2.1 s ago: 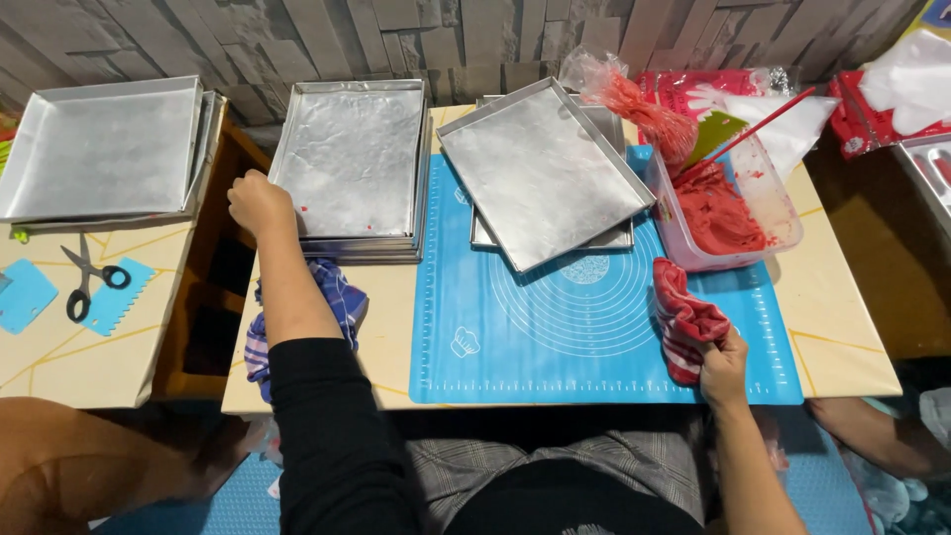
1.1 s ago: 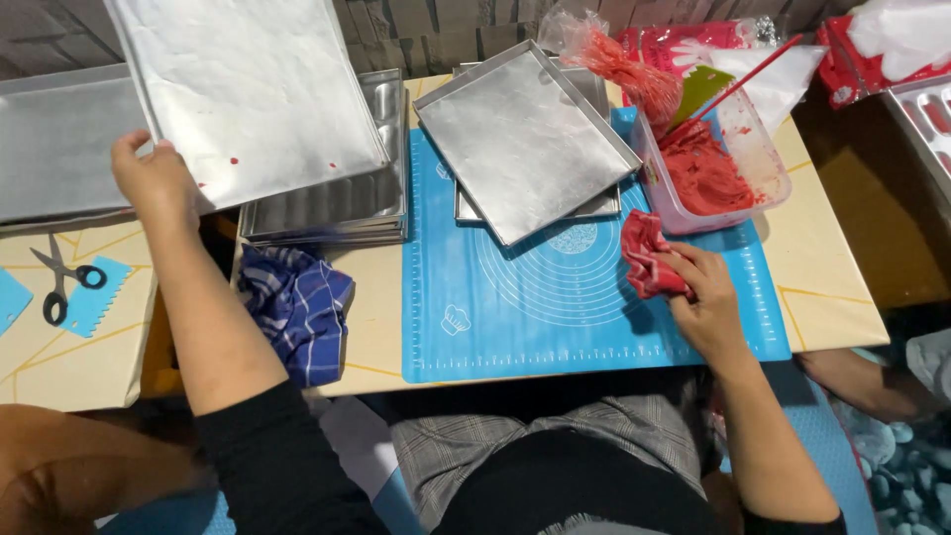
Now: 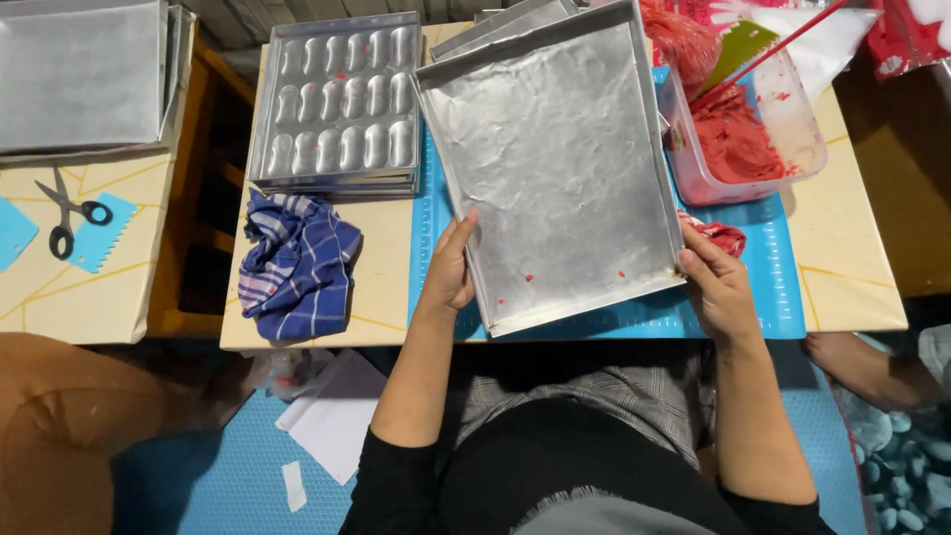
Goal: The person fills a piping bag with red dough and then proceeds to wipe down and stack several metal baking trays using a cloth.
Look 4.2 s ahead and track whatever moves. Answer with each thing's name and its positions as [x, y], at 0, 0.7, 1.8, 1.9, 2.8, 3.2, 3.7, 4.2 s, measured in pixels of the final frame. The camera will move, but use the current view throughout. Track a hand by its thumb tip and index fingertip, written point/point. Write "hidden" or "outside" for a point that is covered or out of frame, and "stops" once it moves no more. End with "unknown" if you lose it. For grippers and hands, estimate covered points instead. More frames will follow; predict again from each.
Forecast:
flat metal baking tray: [553, 171] [553, 175] [522, 175] [524, 175] [536, 177] [498, 189] [476, 191] [501, 182]
left hand: [472, 214]/[482, 203] [477, 206]/[493, 195] [441, 214]/[459, 204] [445, 212]/[465, 204] [457, 211]/[475, 203] [414, 236]/[438, 233] [402, 242]/[424, 228] [424, 221]/[453, 214]
right hand: [682, 255]/[680, 222] [532, 283]/[531, 274] [597, 268]/[602, 267] [600, 258]/[604, 259] [525, 276]/[526, 271] [585, 279]/[583, 278] [808, 348]/[822, 353] [737, 364]/[746, 360]

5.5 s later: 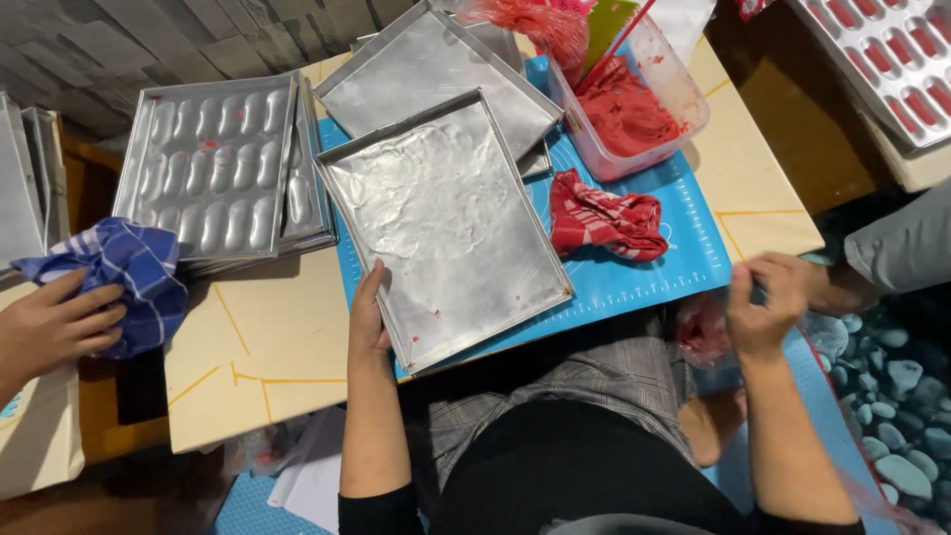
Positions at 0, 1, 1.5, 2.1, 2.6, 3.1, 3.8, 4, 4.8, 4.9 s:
flat metal baking tray: [443, 230] [485, 228] [482, 224] [479, 220] [474, 221] [488, 224] stops
red and white cloth: [605, 220] [452, 171] [451, 311] [519, 321] [451, 232] [510, 279] [491, 219] [490, 220] [523, 219] [523, 219]
blue plaid cloth: [119, 282] [119, 282] [119, 282] [119, 282] [119, 282] [119, 282] [119, 282] [298, 344] [734, 249] [804, 221]
left hand: [377, 267]/[389, 258] [406, 248]/[415, 232] [402, 245]/[408, 232] [420, 250]/[412, 232] [416, 249]/[410, 231] [427, 249]/[419, 231] [373, 305]/[343, 265] [341, 367]/[284, 320] [656, 312]/[652, 232] [616, 305]/[612, 236]
right hand: [738, 267]/[747, 268] [481, 201]/[448, 172] [470, 325]/[447, 321] [553, 331]/[526, 332] [492, 250]/[453, 231] [528, 301]/[506, 283] [509, 247]/[497, 210] [509, 253]/[503, 211] [697, 292]/[712, 263] [772, 252]/[798, 224]

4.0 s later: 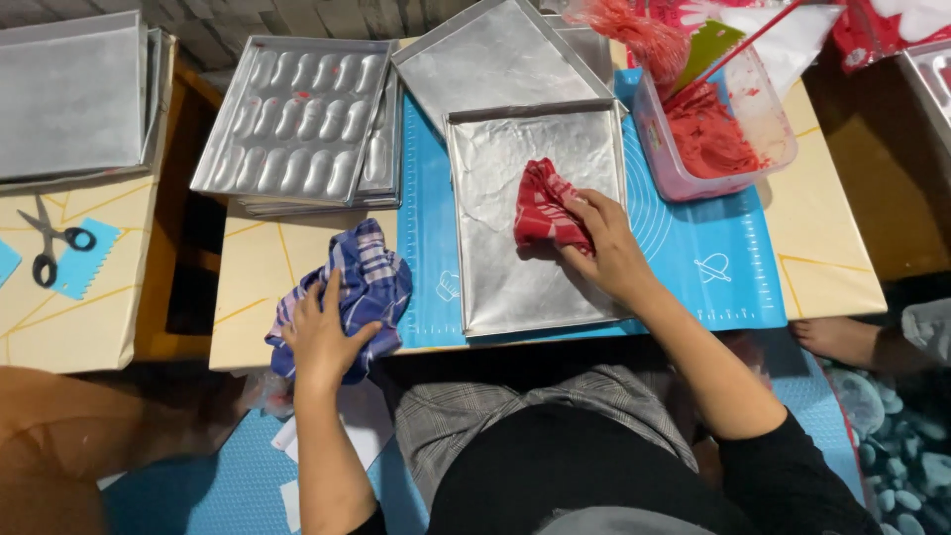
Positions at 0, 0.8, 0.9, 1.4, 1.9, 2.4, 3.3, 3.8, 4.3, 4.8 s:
flat metal baking tray: [539, 217] [539, 217] [539, 217] [539, 217] [539, 217] [545, 216] [526, 202] [524, 200] [517, 155] [554, 81]
red and white cloth: [550, 210] [585, 212] [585, 212] [585, 212] [585, 212] [585, 212] [590, 238] [567, 174] [700, 235] [689, 245]
blue plaid cloth: [345, 297] [804, 256] [872, 252] [890, 246] [876, 247] [910, 205] [910, 205] [910, 205] hidden hidden
left hand: [380, 326]/[336, 272] [713, 317]/[723, 239] [674, 304]/[681, 237] [436, 231]/[439, 212] [462, 227]/[456, 205] [474, 230]/[472, 217] [466, 229]/[458, 210] [464, 227]/[459, 211] [435, 176]/[432, 162] [461, 96]/[456, 80]
right hand: [561, 246]/[565, 202] [750, 311]/[770, 285] [833, 286]/[868, 261] [870, 253]/[901, 235] [851, 260]/[883, 237] [642, 267]/[658, 226] [595, 255]/[578, 241] [573, 195]/[565, 180] [695, 239]/[705, 229] [678, 255]/[692, 241]

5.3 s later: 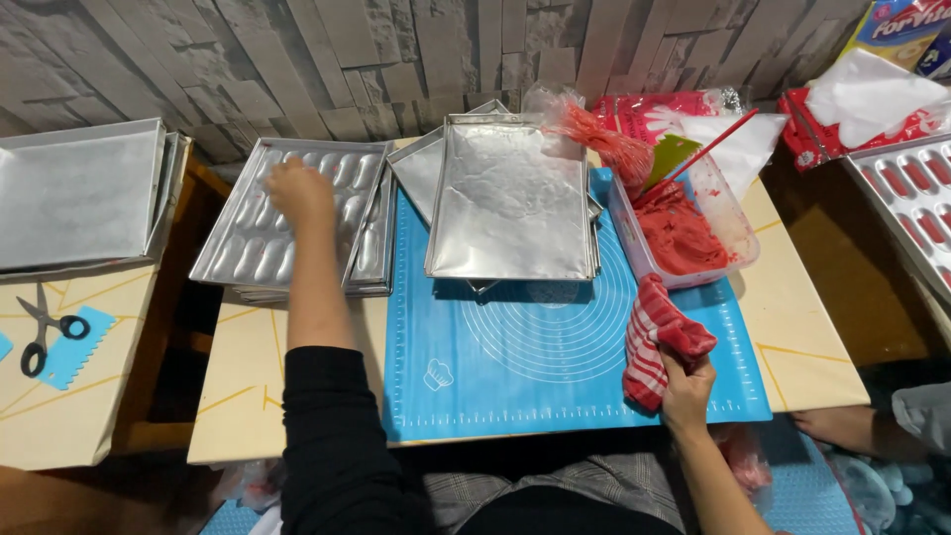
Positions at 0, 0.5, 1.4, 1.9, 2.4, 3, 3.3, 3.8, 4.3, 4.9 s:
red and white cloth: [663, 339] [660, 338] [664, 339] [693, 347] stops
metal tray with oval molds: [294, 213] [294, 215] [407, 232] [540, 332] [533, 325] [502, 326] [490, 314] [474, 312] [474, 307] [480, 313]
left hand: [310, 172]/[300, 166] [221, 250]/[199, 244] [306, 300]/[311, 283] [437, 377]/[448, 363] [439, 376]/[451, 360] [423, 374]/[426, 348] [410, 370]/[412, 346] [398, 375]/[400, 346] [398, 372]/[399, 343] [413, 379]/[412, 355]
right hand: [657, 350]/[667, 335] [661, 351]/[665, 335] [678, 381]/[667, 340] [566, 325]/[547, 296] [548, 323]/[530, 308] [817, 439]/[814, 429] [770, 461]/[770, 458] [733, 460]/[746, 460] [733, 464]/[739, 459] [820, 457]/[787, 452]

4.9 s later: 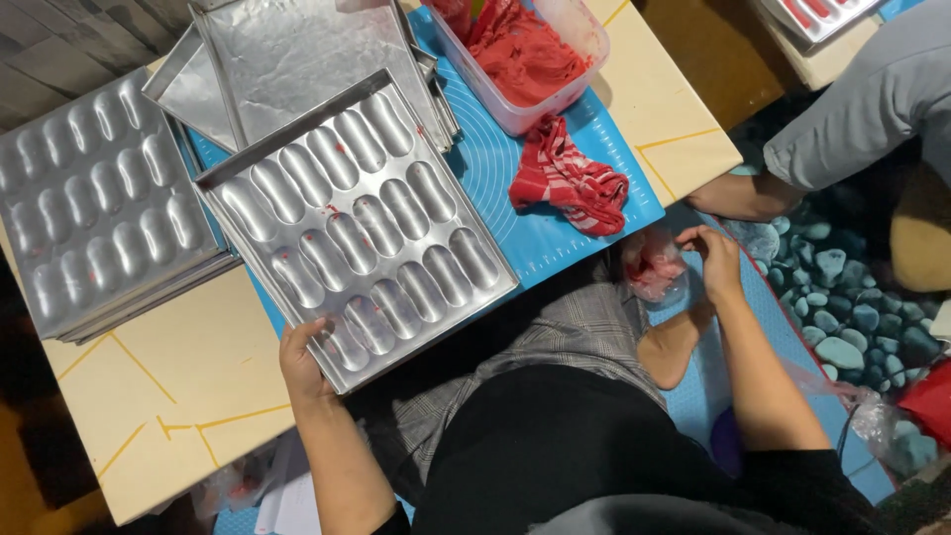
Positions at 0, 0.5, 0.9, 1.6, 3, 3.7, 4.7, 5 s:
left hand: [318, 329]/[307, 306] [316, 322]/[310, 315] [316, 323]/[310, 315] [298, 318]/[309, 294] [299, 310]/[318, 291] stops
right hand: [704, 228]/[679, 236] [639, 259]/[639, 260] [640, 270]/[655, 256] [648, 251]/[655, 250] [632, 261]/[637, 250] [691, 227]/[672, 245] [639, 260]/[644, 262] [648, 262]/[651, 252]

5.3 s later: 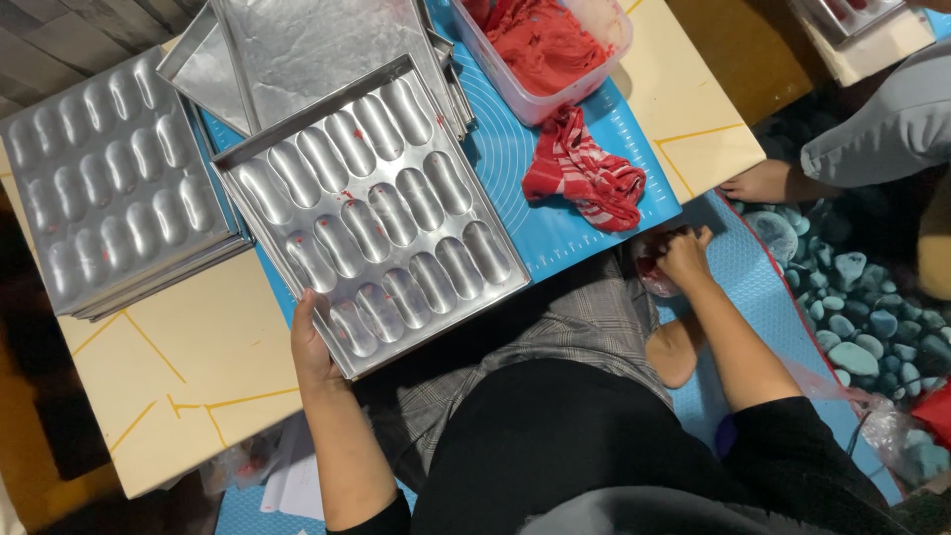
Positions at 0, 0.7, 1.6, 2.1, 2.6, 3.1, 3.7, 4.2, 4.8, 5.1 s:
red and white cloth: [584, 171] [584, 171] [383, 168] [403, 237] [409, 224] [427, 225] [384, 239] [370, 179] [375, 231] [430, 124]
metal tray with oval molds: [373, 217] [364, 222] [394, 246] [400, 242] [408, 240] [400, 234] [413, 212] [420, 211] [416, 221] [417, 225]
left hand: [304, 296]/[324, 286] [298, 302]/[317, 283] [311, 286]/[288, 263] [314, 284]/[295, 260] [312, 288]/[298, 263] [298, 293]/[282, 261] [315, 264]/[286, 223] [321, 267]/[288, 225] [330, 281]/[295, 243] [352, 290]/[305, 253]
right hand: [661, 255]/[662, 247] [752, 203]/[736, 223] [388, 219]/[344, 185] [426, 276]/[375, 262] [426, 267]/[395, 241] [450, 268]/[412, 248] [375, 298]/[347, 276] [373, 255]/[318, 219] [365, 308]/[327, 263] [400, 197]/[382, 143]

